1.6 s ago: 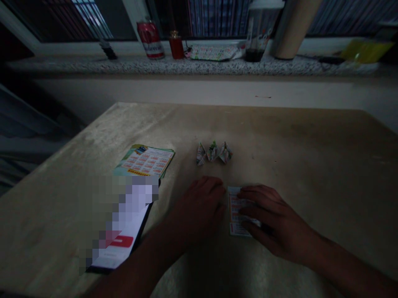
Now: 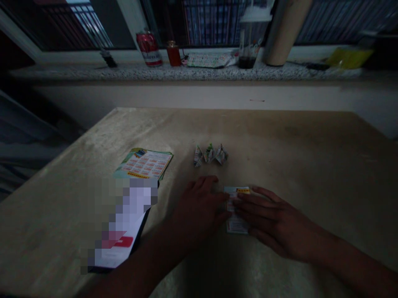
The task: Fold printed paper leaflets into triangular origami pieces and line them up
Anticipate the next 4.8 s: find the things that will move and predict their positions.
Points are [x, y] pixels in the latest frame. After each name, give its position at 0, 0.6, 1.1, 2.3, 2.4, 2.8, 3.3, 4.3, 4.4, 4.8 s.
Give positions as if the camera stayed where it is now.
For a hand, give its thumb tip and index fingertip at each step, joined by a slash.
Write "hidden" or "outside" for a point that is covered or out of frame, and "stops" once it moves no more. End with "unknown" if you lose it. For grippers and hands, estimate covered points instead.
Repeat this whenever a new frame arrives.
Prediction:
folded printed paper leaflet: [238, 209] [242, 210] [241, 209] [242, 210] [243, 210] [242, 200] [254, 200] [255, 208] [253, 213] [251, 210]
left hand: [228, 212]/[229, 198] [230, 215]/[241, 205] [233, 224]/[249, 220] [241, 240]/[251, 218] [242, 239]/[249, 215] [238, 215]/[243, 215] [234, 204]/[237, 205] [245, 209]/[245, 201] [247, 212]/[245, 199] [241, 207]/[243, 211]
right hand: [249, 228]/[231, 215] [263, 222]/[247, 216] [248, 203]/[253, 194] [259, 238]/[248, 196] [257, 235]/[247, 197] [252, 220]/[247, 201] [266, 204]/[263, 210] [270, 207]/[270, 216] [269, 210]/[270, 221] [260, 206]/[259, 201]

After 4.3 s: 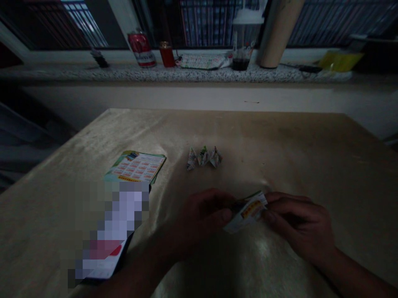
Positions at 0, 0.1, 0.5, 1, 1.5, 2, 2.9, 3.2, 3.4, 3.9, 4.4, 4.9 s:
folded printed paper leaflet: [246, 213] [245, 218] [243, 215] [239, 225] [238, 225] [241, 230] [237, 233] [224, 211] [231, 215] [245, 209] [244, 212] [240, 209]
left hand: [236, 215]/[237, 205] [238, 218]/[237, 203] [233, 211]/[235, 216] [237, 213]/[238, 219] [234, 214]/[239, 215] [237, 216]/[237, 220] [227, 201]/[229, 211] [213, 188]/[215, 196] [224, 195]/[225, 202] [230, 212]/[230, 216] [248, 239]/[236, 211] [247, 231]/[236, 214]
right hand: [261, 212]/[261, 221] [260, 215]/[261, 226] [252, 210]/[251, 206] [249, 215]/[243, 214] [248, 217]/[244, 214] [251, 217]/[249, 221] [242, 224]/[239, 226] [251, 209]/[247, 199] [244, 213]/[240, 216] [255, 200]/[254, 188] [248, 210]/[248, 190] [241, 227]/[242, 192]

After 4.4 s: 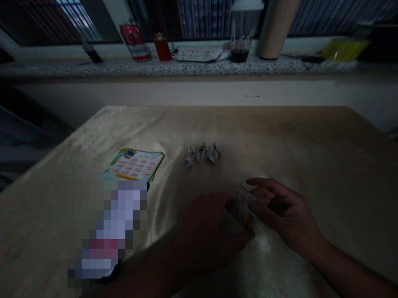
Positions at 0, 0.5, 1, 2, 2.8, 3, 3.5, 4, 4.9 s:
folded printed paper leaflet: [244, 209] [240, 206] [239, 207] [240, 205] stops
left hand: [248, 235]/[235, 208] [247, 227]/[236, 210] [230, 213]/[231, 188] [230, 207]/[229, 209] [229, 206]/[223, 208] [228, 205]/[222, 207] stops
right hand: [248, 206]/[248, 186] [241, 223]/[242, 188] [251, 196]/[244, 196] [245, 212]/[236, 197] [243, 213]/[236, 197] [243, 213]/[236, 196] [244, 213]/[235, 198] stops

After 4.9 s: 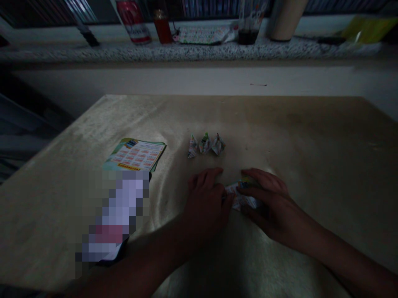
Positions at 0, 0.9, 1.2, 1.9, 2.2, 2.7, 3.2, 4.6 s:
folded printed paper leaflet: [240, 195] [240, 196] [239, 193] [240, 192] [238, 192] [236, 193] [235, 194] [249, 197]
left hand: [230, 194]/[226, 198] [228, 197]/[226, 200] [229, 196]/[225, 200] [228, 201]/[229, 198] [236, 205]/[229, 196] [239, 211]/[229, 199] [212, 198]/[213, 198] [233, 197]/[237, 196]
right hand: [246, 204]/[237, 192] [247, 204]/[237, 191] [248, 206]/[234, 194] [246, 207]/[231, 195] [249, 206]/[231, 196] [244, 203]/[232, 196] [244, 203]/[232, 196] [257, 199]/[255, 201]

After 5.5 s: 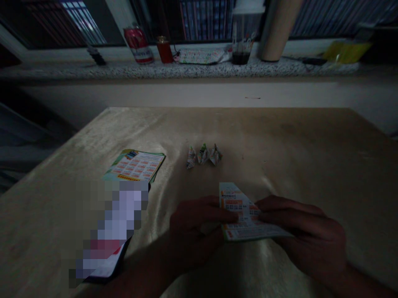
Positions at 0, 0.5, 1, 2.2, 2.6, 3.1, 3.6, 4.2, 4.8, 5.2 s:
folded printed paper leaflet: [245, 217] [244, 200] [243, 198] [238, 203] [242, 205] [240, 206] [246, 200] [250, 205] [236, 211] [238, 212]
left hand: [232, 225]/[243, 221] [237, 210]/[219, 219] [237, 207]/[218, 212] [243, 215]/[213, 198] [249, 223]/[213, 202] [248, 220]/[217, 197] [242, 213]/[207, 189] [239, 218]/[223, 182] [230, 219]/[240, 223] [231, 234]/[236, 237]
right hand: [261, 221]/[257, 221] [251, 211]/[254, 217] [253, 209]/[260, 219] [247, 211]/[255, 213] [250, 215]/[285, 216] [250, 215]/[290, 224] [254, 212]/[298, 219] [262, 213]/[284, 225] [253, 221]/[238, 205] [249, 216]/[241, 206]

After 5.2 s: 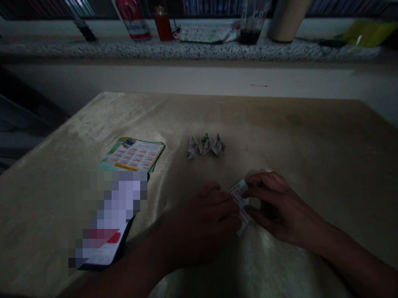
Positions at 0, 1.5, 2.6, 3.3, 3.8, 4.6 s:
folded printed paper leaflet: [240, 204] [238, 198] [238, 195] stops
left hand: [233, 226]/[238, 229] [231, 205]/[226, 206] [234, 214]/[236, 199] [237, 217]/[232, 202] [248, 217]/[231, 203] [230, 216]/[227, 210]
right hand: [251, 208]/[243, 198] [251, 211]/[242, 197] [253, 212]/[232, 203] [252, 213]/[230, 205] [254, 215]/[231, 203] [250, 210]/[232, 202]

